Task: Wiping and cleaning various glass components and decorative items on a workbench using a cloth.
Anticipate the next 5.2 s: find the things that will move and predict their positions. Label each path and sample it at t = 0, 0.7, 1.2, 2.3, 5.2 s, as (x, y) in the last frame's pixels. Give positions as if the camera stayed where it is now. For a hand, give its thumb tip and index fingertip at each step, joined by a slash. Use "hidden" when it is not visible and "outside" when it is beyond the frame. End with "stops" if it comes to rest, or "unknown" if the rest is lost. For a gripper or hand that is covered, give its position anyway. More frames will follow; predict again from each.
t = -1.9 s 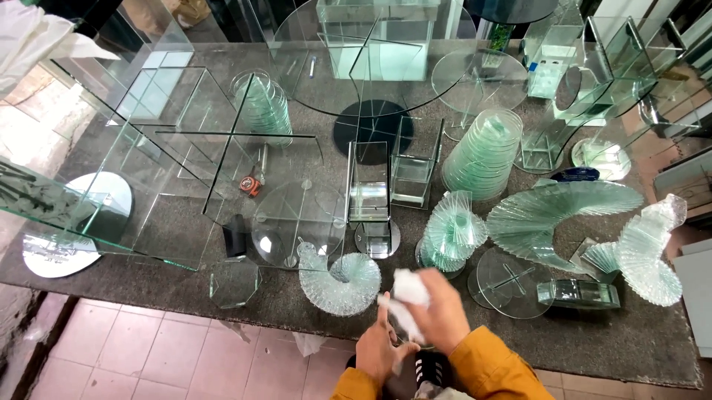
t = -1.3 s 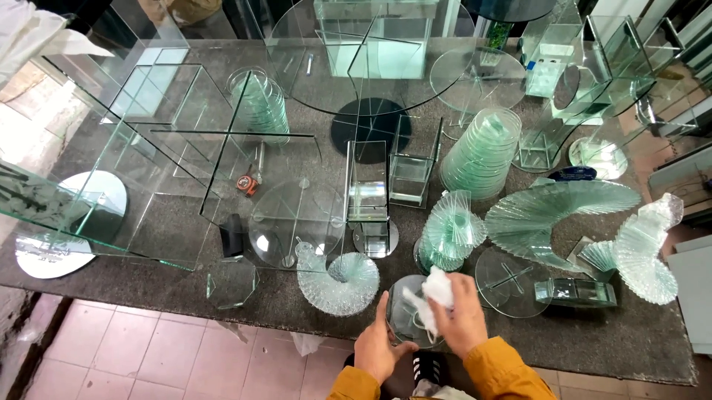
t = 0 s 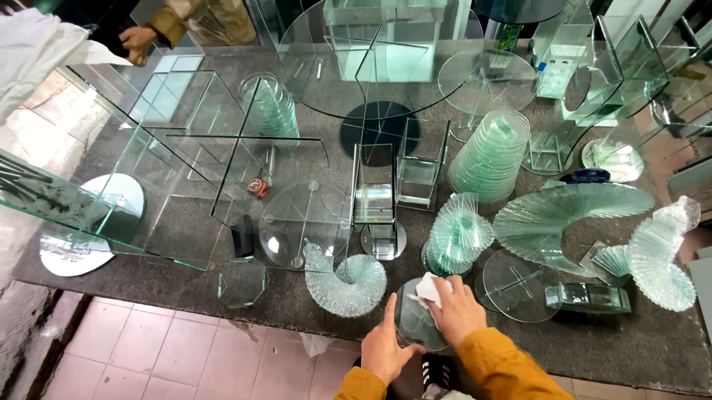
white cloth: (427, 290) (411, 289) (392, 311) (404, 321) (451, 336)
left hand: (426, 348)/(391, 293) (428, 348)/(387, 302) (405, 350)/(393, 318) (420, 345)/(392, 326) unknown
right hand: (425, 300)/(434, 282) (408, 301)/(415, 277) (398, 331)/(389, 305) (415, 340)/(400, 312) (449, 348)/(450, 326)

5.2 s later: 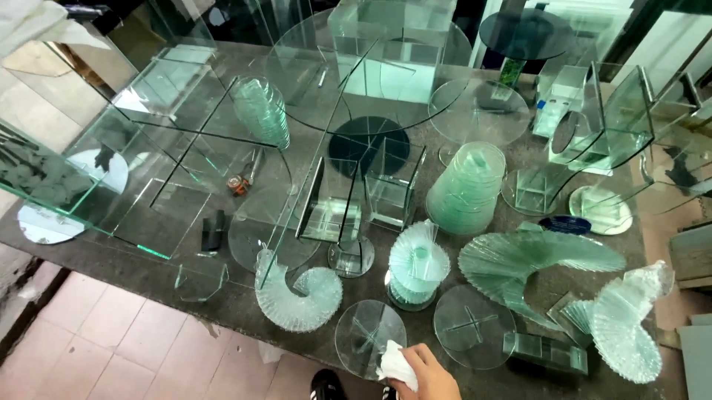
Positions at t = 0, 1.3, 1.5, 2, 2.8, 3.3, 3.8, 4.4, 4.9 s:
white cloth: (395, 364) (406, 357) (425, 364) (424, 388) (423, 347) (404, 349) (403, 347) (410, 345) (439, 348)
small round clear glass stand: (370, 338) (370, 338) (370, 338) (375, 341) (366, 357) (374, 367) (380, 374) (383, 382) (380, 376)
right hand: (389, 376)/(396, 354) (399, 371)/(402, 353) (418, 362)/(434, 352) (433, 367)/(441, 365) (440, 313)/(411, 326) (411, 320)/(400, 349) (391, 341)/(404, 360) (395, 357)/(400, 358) (443, 319)/(434, 359)

